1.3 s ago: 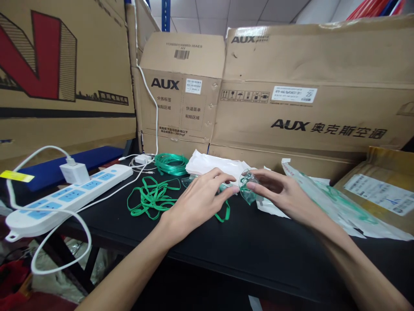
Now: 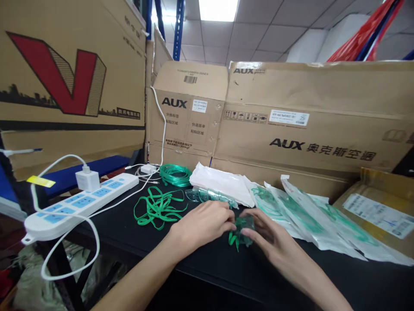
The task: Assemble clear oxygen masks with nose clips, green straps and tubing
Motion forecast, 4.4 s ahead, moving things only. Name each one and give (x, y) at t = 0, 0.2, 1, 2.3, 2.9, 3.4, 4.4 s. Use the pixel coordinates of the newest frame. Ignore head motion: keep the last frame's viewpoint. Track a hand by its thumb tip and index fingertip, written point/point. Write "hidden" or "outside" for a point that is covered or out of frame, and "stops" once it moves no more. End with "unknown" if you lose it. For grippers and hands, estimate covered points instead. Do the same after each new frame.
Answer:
clear oxygen mask: (245, 230) (252, 236) (259, 240) (280, 241) (271, 238) (270, 237) (257, 245)
green elastic strap: (234, 239) (234, 243) (233, 244) (232, 242) (238, 246) (197, 169) hidden
left hand: (236, 228)/(230, 226) (242, 231)/(234, 230) (242, 231)/(234, 225) (235, 216)/(230, 223) (227, 239)/(225, 242) (200, 168)/(197, 168) (251, 229)/(247, 240)
right hand: (241, 223)/(239, 215) (251, 242)/(249, 227) (260, 245)/(261, 232) (274, 237)/(280, 231) (269, 235)/(275, 228) (268, 236)/(274, 227) (252, 248)/(250, 233)

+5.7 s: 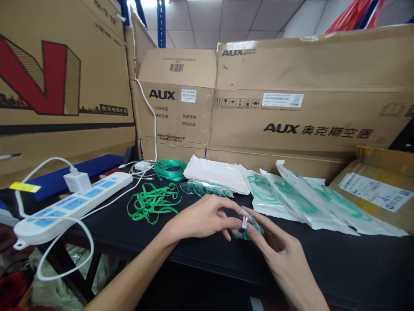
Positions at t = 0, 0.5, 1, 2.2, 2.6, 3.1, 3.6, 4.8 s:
clear oxygen mask: (247, 227) (259, 224) (255, 225) (246, 229) (247, 224) (250, 224) (249, 224) (258, 195)
metal nose clip: (245, 223) (251, 218) (249, 216) (243, 223) (233, 218) (237, 218) (233, 212) hidden
left hand: (246, 225)/(247, 224) (259, 227)/(251, 227) (253, 221)/(251, 224) (249, 234)/(250, 217) (237, 227)/(241, 213) (241, 228)/(242, 212) (235, 222)/(246, 211) (200, 214)/(200, 204)
right hand: (247, 222)/(241, 209) (252, 220)/(252, 207) (250, 222)/(247, 207) (250, 219)/(250, 218) (242, 229)/(244, 213) (245, 225)/(245, 215) (241, 224)/(243, 215) (252, 197)/(254, 187)

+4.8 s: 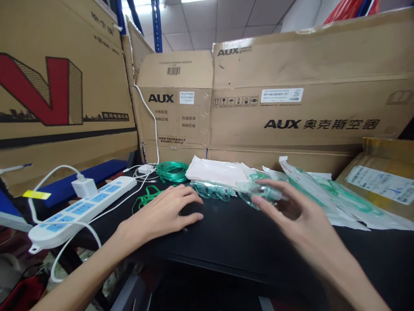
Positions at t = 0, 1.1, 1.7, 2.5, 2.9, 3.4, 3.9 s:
clear oxygen mask: (259, 194) (226, 192) (231, 193) stops
white and clear plastic pouch: (315, 190) (315, 190) (315, 190) (286, 153) (230, 163) (228, 173) (246, 171)
coil of green tubing: hidden hidden (322, 194) (288, 155) (232, 164) (228, 167) (247, 175)
clear oxygen mask: hidden hidden hidden hidden (213, 150) (212, 150) (240, 145)
green elastic strap: hidden hidden hidden hidden (212, 148) (211, 149) (238, 143)
left hand: (202, 214)/(202, 205) (219, 189)/(220, 185) (221, 189)/(224, 183) (255, 166)/(255, 170) (230, 166)/(228, 168) (221, 168)/(218, 170) (240, 177)/(236, 170)
right hand: (253, 195)/(254, 185) (232, 192)/(232, 187) (245, 177)/(243, 172) (296, 154)/(291, 161) (239, 200)/(234, 183) (269, 205)/(265, 203) (269, 206)/(268, 194)

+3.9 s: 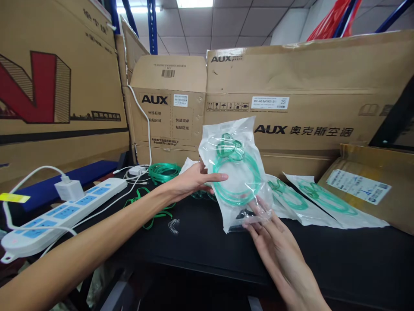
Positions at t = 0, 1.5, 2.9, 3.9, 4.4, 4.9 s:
white and clear plastic pouch: (235, 173) (210, 172) hidden (211, 174) stops
coil of green tubing: (236, 177) (273, 227) (243, 241) (253, 255) stops
clear oxygen mask: (230, 148) (253, 186) (219, 205) (220, 239) (226, 232) (224, 241)
green elastic strap: (228, 146) (250, 184) (213, 205) (216, 250) (212, 243) (205, 256)
left hand: (230, 178)/(226, 172) (195, 164)/(193, 156) unknown
right hand: (256, 207)/(256, 195) (304, 226)/(295, 225) (258, 225)/(253, 236) (244, 227)/(237, 227) (243, 229)/(238, 232) (243, 231)/(233, 237)

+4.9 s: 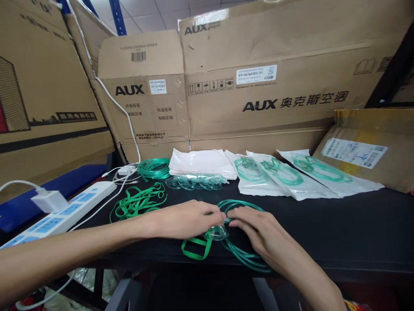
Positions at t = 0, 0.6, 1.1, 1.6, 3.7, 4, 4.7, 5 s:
coil of green tubing: (246, 236) (251, 230) (260, 233) (261, 245) (146, 166) stops
clear oxygen mask: (215, 230) (212, 209) (208, 210) (204, 211) (204, 211) (204, 211) (223, 209) (231, 210)
green elastic strap: (197, 247) (202, 226) (201, 219) (200, 212) (200, 212) (200, 212) (210, 229) (234, 214)
left hand: (225, 216)/(217, 231) (223, 200)/(214, 206) (250, 219)/(224, 202) (247, 218)/(239, 212) unknown
right hand: (235, 217)/(225, 223) (244, 208)/(234, 204) (270, 209)/(270, 206) (262, 208)/(255, 207) unknown

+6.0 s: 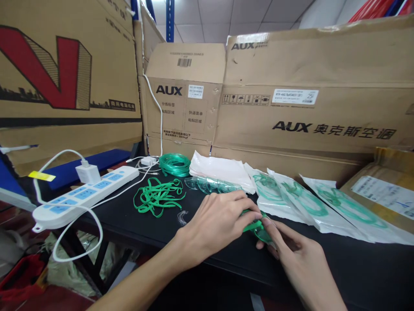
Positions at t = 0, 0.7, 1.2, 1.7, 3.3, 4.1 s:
green elastic strap: (252, 227) (234, 252) (230, 253) (239, 247) (237, 250) (245, 244)
left hand: (261, 214)/(259, 215) (261, 217)/(254, 222) (259, 217)/(251, 220) (258, 213)/(256, 204) (263, 231)/(255, 217) (248, 210)/(246, 208)
right hand: (261, 221)/(256, 222) (263, 224)/(255, 219) (259, 226)/(252, 219) (265, 221)/(263, 218) (256, 226)/(258, 211) (256, 225)/(257, 211)

